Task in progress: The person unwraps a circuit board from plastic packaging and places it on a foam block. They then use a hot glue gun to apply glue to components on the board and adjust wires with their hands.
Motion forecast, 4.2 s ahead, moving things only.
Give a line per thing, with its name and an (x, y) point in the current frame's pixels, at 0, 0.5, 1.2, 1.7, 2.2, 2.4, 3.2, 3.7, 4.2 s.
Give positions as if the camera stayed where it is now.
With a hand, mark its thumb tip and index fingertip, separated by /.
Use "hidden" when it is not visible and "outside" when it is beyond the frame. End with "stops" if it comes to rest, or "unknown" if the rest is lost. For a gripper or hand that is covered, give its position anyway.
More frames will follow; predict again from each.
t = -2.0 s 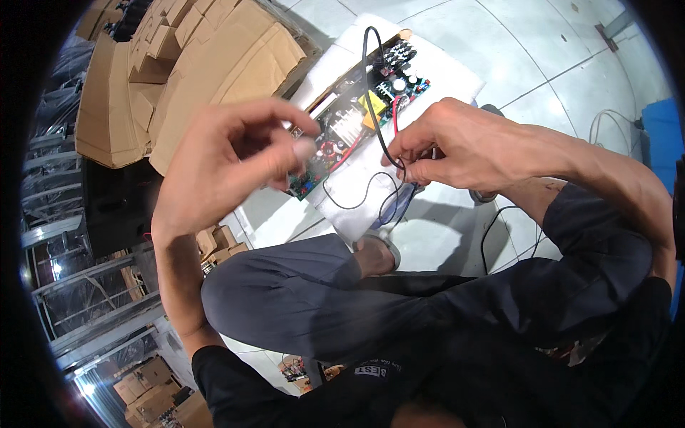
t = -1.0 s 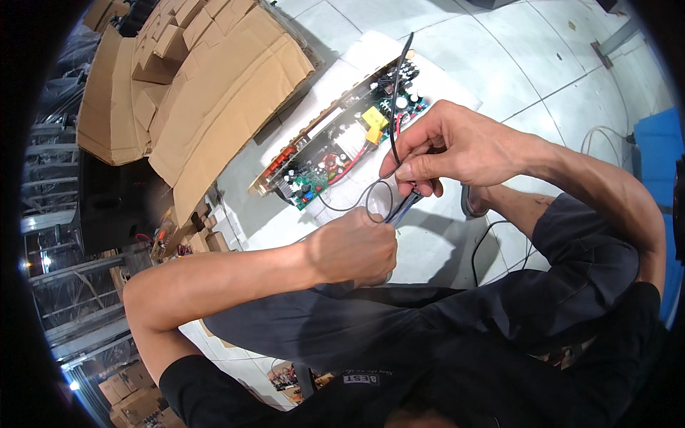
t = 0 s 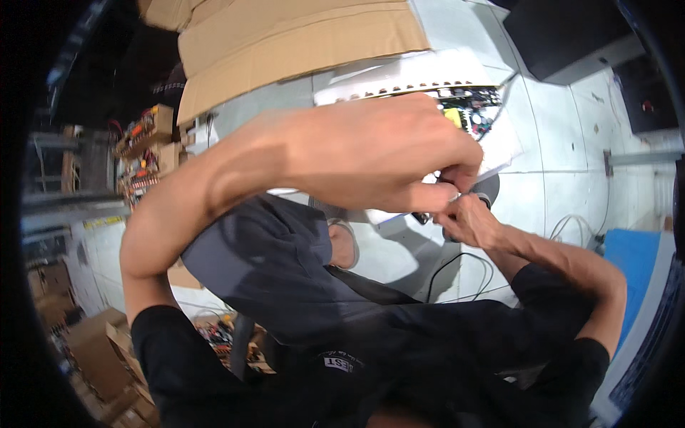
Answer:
black cable with white connector: (505, 94) (485, 74) (455, 48) (436, 50) (460, 87) (460, 86) (486, 119) (486, 118) (489, 136)
red and black power lead: (430, 214) (373, 181) (392, 174) (392, 174) (392, 174) (392, 174) (392, 174) (435, 131) (427, 132)
left hand: (440, 190)/(449, 180) (458, 177)/(457, 159) (426, 140)/(433, 140) (419, 161)/(417, 162) (317, 200)/(328, 189) (316, 202)/(331, 183) (389, 178)/(371, 149) (376, 152)/(371, 140) (379, 139)/(378, 125)
right hand: (435, 216)/(441, 224) (416, 168)/(396, 175) (443, 193)/(439, 198) (437, 163)/(421, 133) (461, 126)/(466, 164) (478, 104)/(480, 149) (534, 77)/(524, 133) (530, 83)/(515, 135) (522, 91)/(519, 141)

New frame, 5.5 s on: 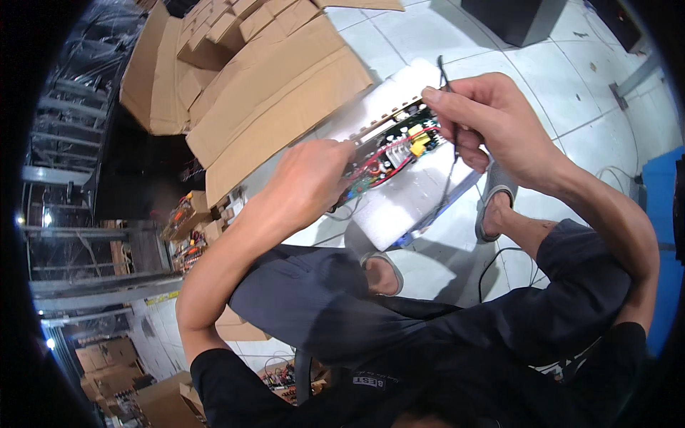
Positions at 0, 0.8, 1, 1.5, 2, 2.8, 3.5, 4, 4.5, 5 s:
black cable with white connector: (456, 144) (445, 145) (364, 78) (446, 53) (459, 80) (463, 78) (478, 103) (461, 32) (316, 12) (324, 15)
left hand: (342, 181)/(344, 159) (376, 229)/(400, 190) (99, 272)/(107, 89) (455, 65)/(462, 89) (452, 101)/(461, 106) (448, 109)/(456, 115) (467, 130)/(468, 124) (392, 97)/(412, 85) (227, 101)/(223, 50) (244, 49)/(256, 27)
right hand: (425, 92)/(452, 137) (445, 27)/(450, 92) (454, 28)/(471, 107) (496, 12)/(476, 38) (488, 49)/(481, 53) (491, 42)/(443, 13) (481, 91)/(451, 30) unknown

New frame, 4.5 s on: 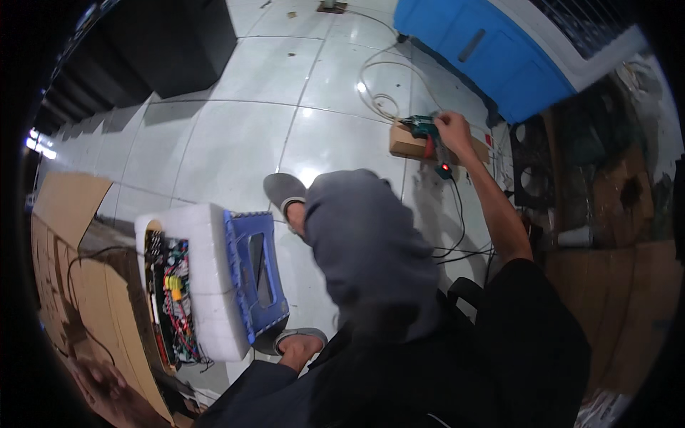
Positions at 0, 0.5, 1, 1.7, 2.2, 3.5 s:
black cable with white connector: (70, 280) (74, 272) (77, 273) (81, 276) (83, 265) (83, 307)
teal hot glue gun: (426, 129) (433, 135) (433, 133) (468, 144) (481, 151) (158, 233)
small cardboard box: (411, 143) (411, 143) (411, 143) (421, 144) (428, 147) hidden
left hand: (97, 379)/(71, 345) (74, 341)/(65, 317) (79, 343)/(71, 319) (81, 343)/(73, 319) (81, 336)/(74, 311) (99, 335)/(103, 310)
right hand: (433, 119)/(439, 119) (429, 155)/(441, 146) (434, 155)/(437, 154) (464, 166)/(465, 164) (477, 172)/(488, 172) (245, 367)/(195, 257)

